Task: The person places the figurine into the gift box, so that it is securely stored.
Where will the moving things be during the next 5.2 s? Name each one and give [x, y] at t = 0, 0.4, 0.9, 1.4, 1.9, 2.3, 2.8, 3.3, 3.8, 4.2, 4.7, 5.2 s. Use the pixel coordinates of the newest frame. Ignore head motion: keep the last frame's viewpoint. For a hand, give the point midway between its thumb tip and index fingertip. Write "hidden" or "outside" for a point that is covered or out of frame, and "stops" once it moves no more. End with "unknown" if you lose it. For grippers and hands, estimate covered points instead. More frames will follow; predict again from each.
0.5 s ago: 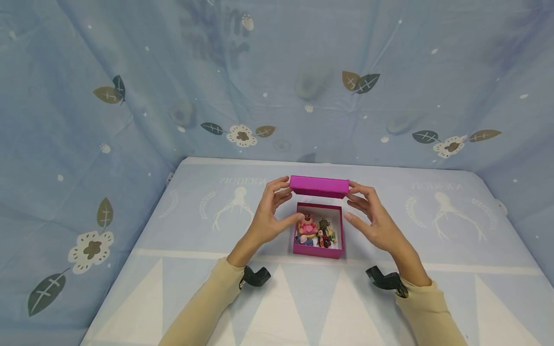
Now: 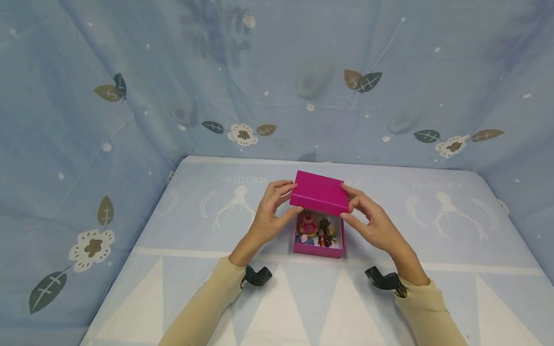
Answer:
magenta gift box lid: [320, 193] [319, 194] [319, 197] [317, 203] [319, 206] [320, 209] [319, 212] stops
left hand: [296, 198] [299, 206] [300, 210] [297, 217] [300, 220] [301, 223] [299, 224] [299, 225] [300, 228] stops
right hand: [343, 216] [339, 218] [336, 216] [338, 216] [339, 220] [339, 222] [338, 224] [332, 228] stops

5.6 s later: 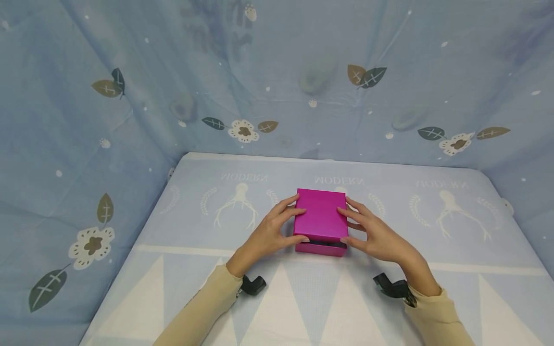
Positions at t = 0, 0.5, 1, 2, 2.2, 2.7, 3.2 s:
magenta gift box lid: [321, 214] [323, 214] [323, 220] [322, 225] stops
left hand: [304, 226] [305, 226] [306, 231] [305, 240] stops

